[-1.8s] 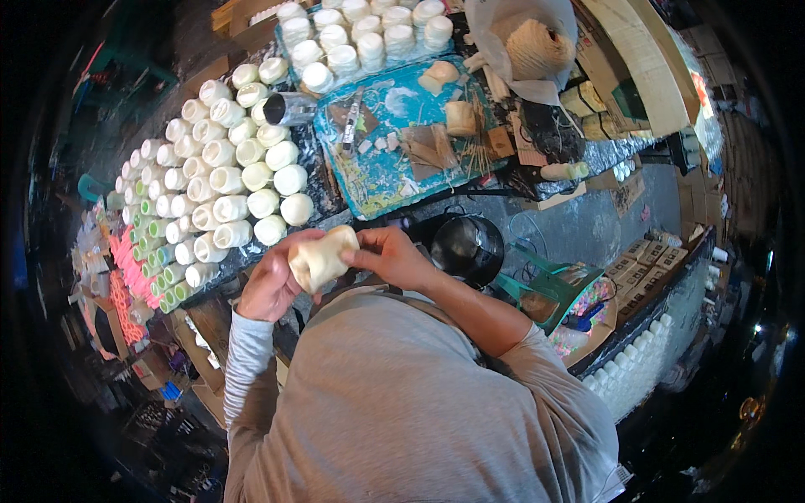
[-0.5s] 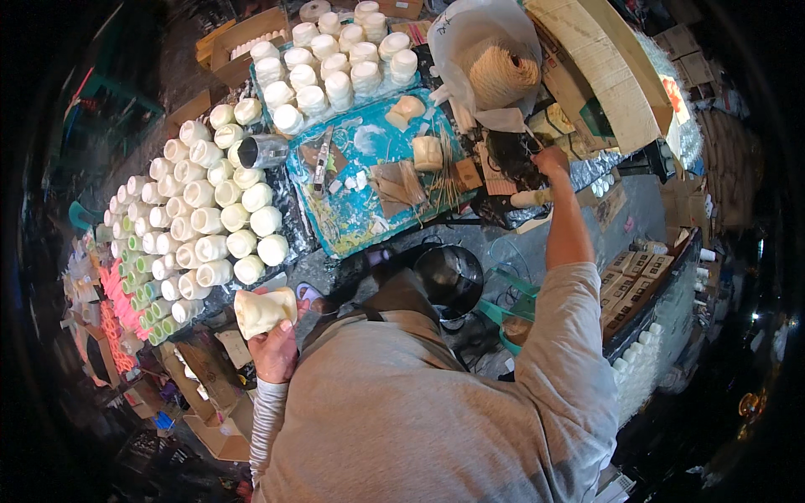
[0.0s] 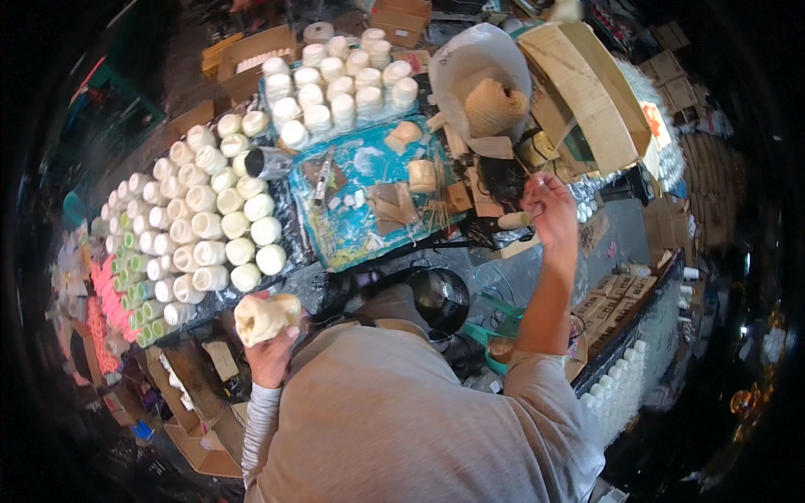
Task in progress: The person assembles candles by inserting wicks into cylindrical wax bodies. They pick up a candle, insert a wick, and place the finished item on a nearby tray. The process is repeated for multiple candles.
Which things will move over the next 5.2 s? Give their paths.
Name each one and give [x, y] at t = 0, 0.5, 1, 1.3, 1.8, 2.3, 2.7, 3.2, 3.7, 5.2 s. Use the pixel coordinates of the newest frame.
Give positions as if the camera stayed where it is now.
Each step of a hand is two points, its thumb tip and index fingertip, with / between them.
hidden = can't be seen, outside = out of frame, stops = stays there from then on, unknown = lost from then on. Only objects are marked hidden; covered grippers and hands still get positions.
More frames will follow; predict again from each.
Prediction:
cream hollow candle mold: [267, 318] [259, 339] [234, 359] [211, 355] [216, 343] [200, 378] [205, 372] [207, 371] [212, 366] [204, 393]
long thin white wick: [541, 184] [263, 263] [215, 314] [210, 327] [202, 346] [197, 364] [210, 375] [212, 374] [215, 374] [207, 397]
left hand: [294, 330]/[261, 293] [285, 344]/[243, 318] [259, 361]/[217, 340] [229, 363]/[190, 348] [224, 360]/[188, 349] [217, 365]/[180, 367] [223, 366]/[185, 365] [224, 373]/[187, 371] [224, 372]/[193, 374] [216, 400]/[183, 400]
right hand: [534, 180]/[532, 178] [266, 278]/[261, 273] [224, 341]/[220, 337] [234, 329]/[231, 327] [243, 336]/[227, 329] [194, 374]/[191, 368] [210, 381]/[206, 373] [207, 363]/[206, 362] [209, 365]/[206, 365] [192, 395]/[207, 386]

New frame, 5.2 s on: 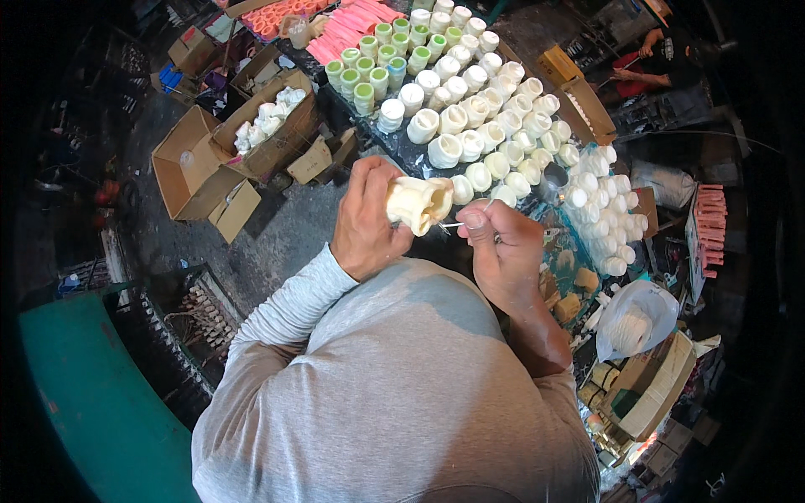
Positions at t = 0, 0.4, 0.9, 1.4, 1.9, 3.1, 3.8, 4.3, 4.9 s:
cream hollow candle mold: [418, 202] [417, 202] [413, 197] [418, 207] [420, 229] [420, 237] [421, 225] [433, 215] [433, 206]
long thin white wick: [458, 225] [461, 226] [489, 218] [495, 231] [490, 219] [460, 185] [485, 217] [497, 215] [447, 195]
left hand: [399, 214]/[396, 171] [400, 214]/[395, 170] [395, 210]/[387, 166] [430, 220]/[416, 183] [412, 206]/[422, 204] [427, 211]/[431, 209] [418, 198]/[418, 196] [431, 203]/[432, 193] [424, 204]/[431, 191]
right hand: [467, 209]/[463, 220] [459, 220]/[461, 225] [459, 219]/[453, 211] [438, 209]/[438, 195] [436, 206]/[439, 193] [440, 203]/[440, 198] [441, 201]/[446, 192] [443, 195]/[446, 179] [451, 184]/[451, 182]

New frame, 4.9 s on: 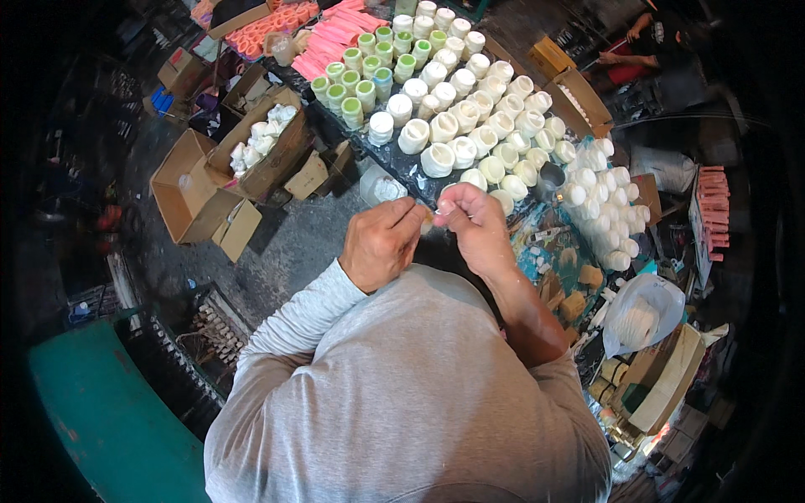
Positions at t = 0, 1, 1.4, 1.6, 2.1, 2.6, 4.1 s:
cream hollow candle mold: [424, 225] [295, 131] [340, 168] [365, 233] [382, 277] [372, 294] [378, 237]
long thin white wick: [438, 213] [409, 234] [432, 241] [425, 251] hidden hidden [381, 218]
left hand: [415, 224]/[420, 211] [272, 117]/[280, 106] [325, 156]/[329, 139] [372, 211]/[373, 202] [384, 256]/[386, 255] [374, 264]/[378, 272] [355, 222]/[386, 213]
right hand: [441, 201]/[441, 199] [416, 239]/[416, 240] [445, 224]/[441, 215] [432, 227]/[426, 224] [406, 266]/[393, 249] [388, 270]/[381, 260] [373, 264]/[383, 199]

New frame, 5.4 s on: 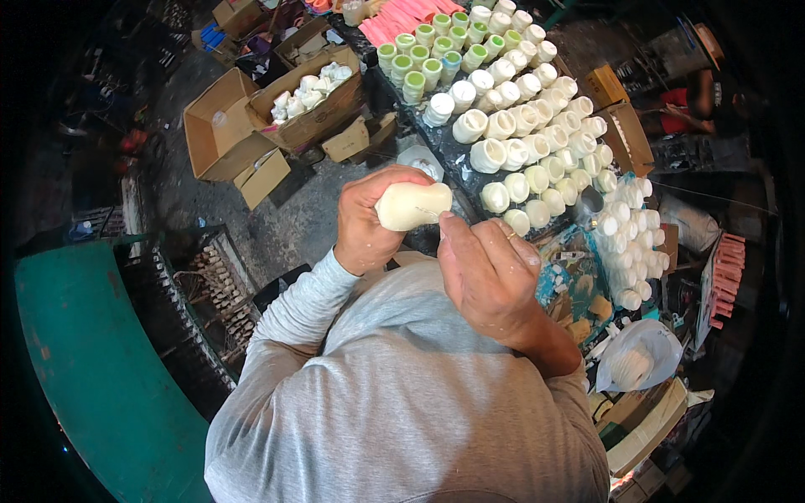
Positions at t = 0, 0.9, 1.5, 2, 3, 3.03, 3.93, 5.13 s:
cream hollow candle mold: [413, 206] [417, 196] [389, 159] [442, 168] [493, 190] [492, 191] [482, 219] [369, 109]
left hand: [430, 209]/[428, 186] [426, 208]/[429, 171] [431, 199]/[440, 170] [461, 221]/[492, 206] [473, 231]/[483, 220] [473, 230]/[484, 220] [474, 243]/[472, 193] [365, 119]/[363, 100]
right hand: [454, 240]/[448, 219] [438, 230]/[435, 212] [455, 223]/[451, 214] [448, 230]/[465, 175] [491, 230]/[506, 185] [488, 230]/[504, 187] [514, 246]/[514, 228] [440, 29]/[440, 30]

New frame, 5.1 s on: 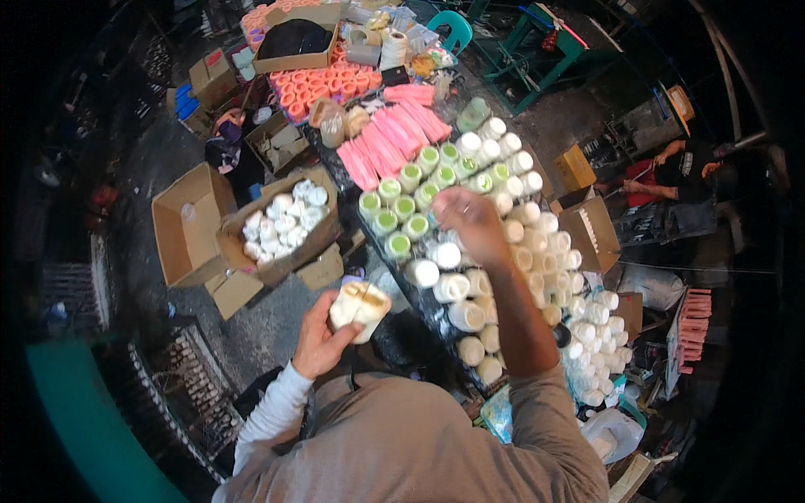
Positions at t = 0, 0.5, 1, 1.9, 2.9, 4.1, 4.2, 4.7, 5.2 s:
cream hollow candle mold: [360, 311] [305, 231] [311, 207] [314, 164] [323, 154] [303, 184] [304, 183] [306, 192] [301, 211]
left hand: [357, 324]/[352, 298] [300, 243]/[302, 225] [305, 216]/[307, 203] [301, 160]/[315, 159] [325, 161]/[322, 151] [302, 195]/[300, 182] [303, 193]/[301, 180] [305, 203]/[305, 190] [303, 221]/[298, 207]
right hand: [436, 208]/[434, 203] [465, 80]/[467, 85] [469, 72]/[468, 74] [391, 83]/[393, 89] [326, 122]/[327, 129] [456, 89]/[452, 86] [454, 88]/[451, 85] [366, 84]/[368, 84] [361, 83]/[367, 87]

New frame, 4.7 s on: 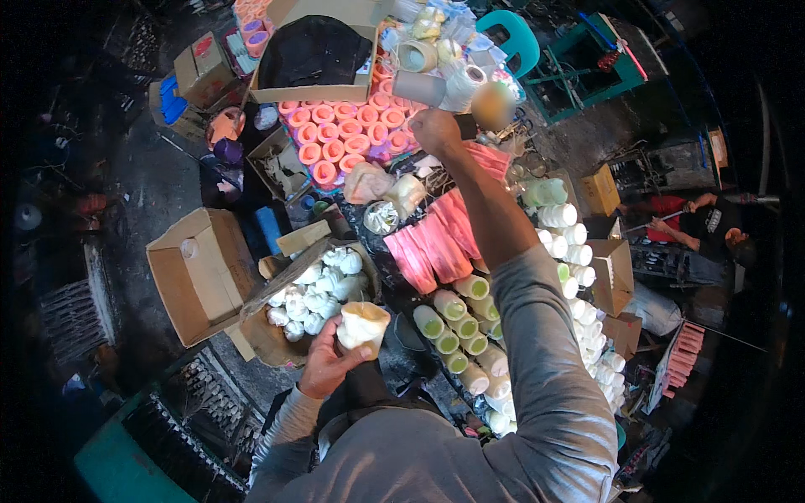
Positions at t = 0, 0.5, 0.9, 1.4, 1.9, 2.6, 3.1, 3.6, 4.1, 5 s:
cream hollow candle mold: [362, 328] [355, 342] [354, 340] [354, 340] [354, 356] [351, 353] [349, 354] [358, 356] [361, 356] [354, 355]
looped white wick string: hidden hidden [414, 106] [414, 184] [388, 122] [363, 63] stops
left hand: [367, 352]/[358, 317] [362, 362]/[348, 329] [362, 360]/[347, 328] [364, 362]/[349, 328] [365, 377]/[351, 342] [362, 375]/[350, 340] [358, 372]/[349, 341] [367, 374]/[356, 342] [370, 374]/[361, 343] [365, 373]/[353, 341]
right hand: [416, 125]/[418, 124] [406, 117]/[412, 121] [415, 124]/[418, 131] [415, 226]/[414, 225] [455, 165]/[456, 163] [429, 174]/[429, 173] [449, 164]/[450, 160] [427, 166]/[426, 164] [474, 95]/[479, 97] [416, 126]/[416, 130]

